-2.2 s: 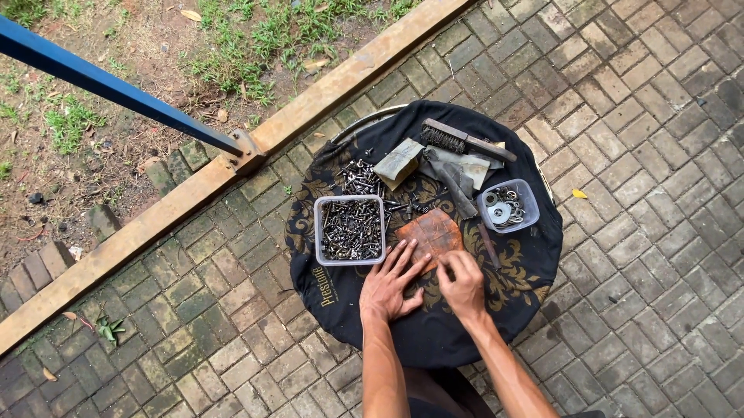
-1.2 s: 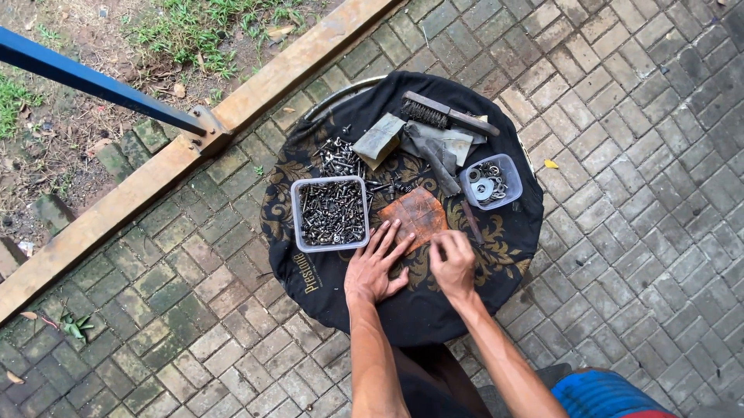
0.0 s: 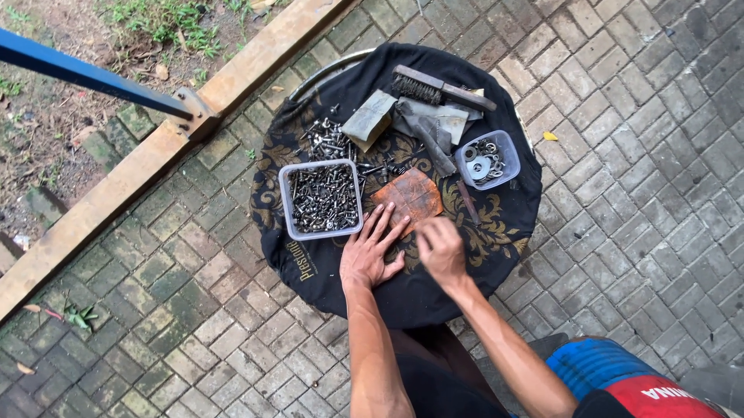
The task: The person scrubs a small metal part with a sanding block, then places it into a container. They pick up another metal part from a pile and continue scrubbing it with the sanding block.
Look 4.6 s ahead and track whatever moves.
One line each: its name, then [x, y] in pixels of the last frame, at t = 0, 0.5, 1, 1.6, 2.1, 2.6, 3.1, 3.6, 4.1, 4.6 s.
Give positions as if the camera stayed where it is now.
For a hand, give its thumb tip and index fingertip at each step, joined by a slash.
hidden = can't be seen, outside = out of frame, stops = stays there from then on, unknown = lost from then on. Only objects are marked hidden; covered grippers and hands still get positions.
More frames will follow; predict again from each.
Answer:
right hand: [419, 231]/[418, 233] [413, 232]/[411, 229] [423, 226]/[420, 225] [422, 225]/[417, 223] [419, 226]/[416, 224] [429, 221]/[425, 214] [412, 227]/[412, 225] [423, 216]/[425, 220] [406, 228]/[411, 234] [434, 207]/[440, 213]

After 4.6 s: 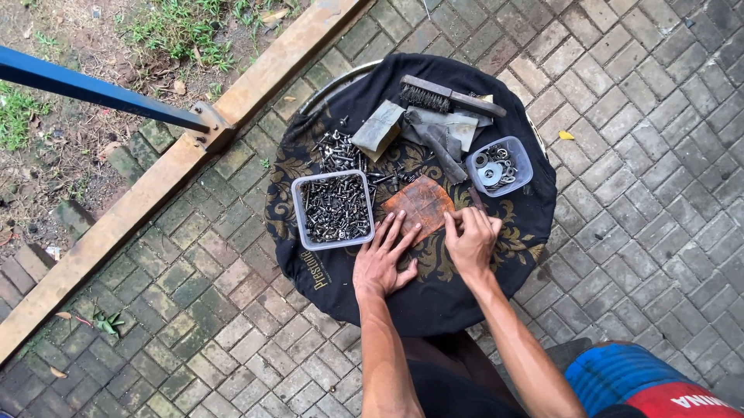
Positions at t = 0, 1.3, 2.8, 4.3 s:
right hand: [446, 214]/[452, 221] [432, 210]/[436, 216] [389, 207]/[388, 202] [403, 201]/[405, 200]

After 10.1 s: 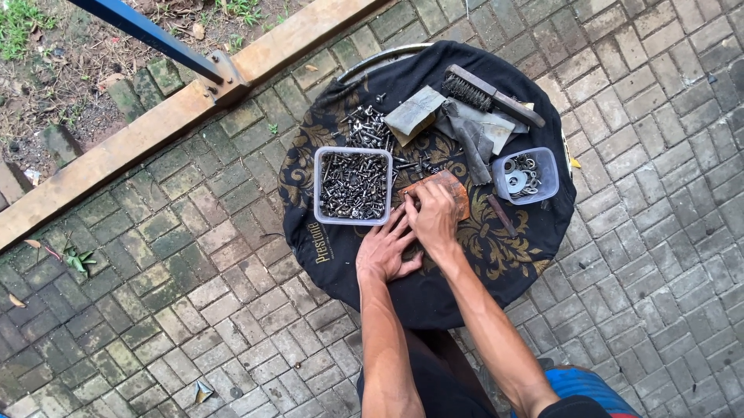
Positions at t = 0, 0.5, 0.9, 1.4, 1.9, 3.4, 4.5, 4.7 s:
right hand: [408, 198]/[412, 199] [408, 198]/[411, 199] [403, 200]/[409, 202] [409, 183]/[421, 184] [413, 194]/[418, 185] [417, 188]/[418, 190] [417, 190]/[423, 192] [411, 193]/[416, 195]

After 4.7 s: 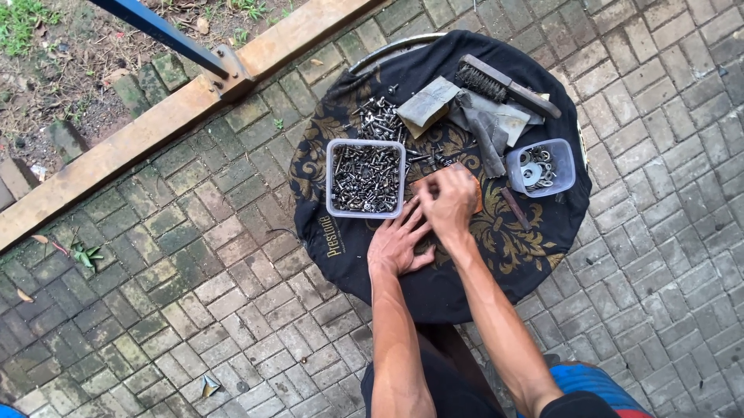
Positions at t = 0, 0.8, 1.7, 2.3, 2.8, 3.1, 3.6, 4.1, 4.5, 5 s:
small metal bolt: hidden [448, 176] hidden hidden hidden hidden hidden [406, 192] [443, 173] [427, 180]
right hand: [424, 186]/[429, 188] [452, 173]/[444, 177] [430, 181]/[434, 181] [431, 182]/[432, 181] [434, 181]/[437, 179] [433, 179]/[438, 179] [432, 181]/[436, 182] [402, 195]/[405, 191] [448, 167]/[441, 173] [428, 183]/[428, 179]

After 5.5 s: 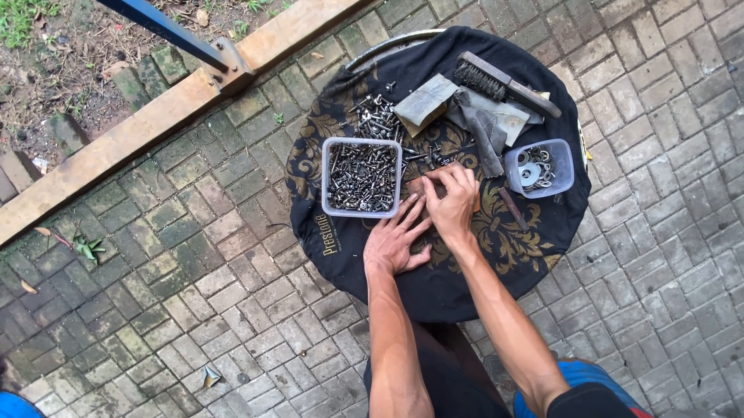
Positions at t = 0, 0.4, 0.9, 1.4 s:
right hand: [426, 179]/[428, 178] [405, 191]/[407, 191] [424, 181]/[426, 180] [430, 175]/[433, 177]

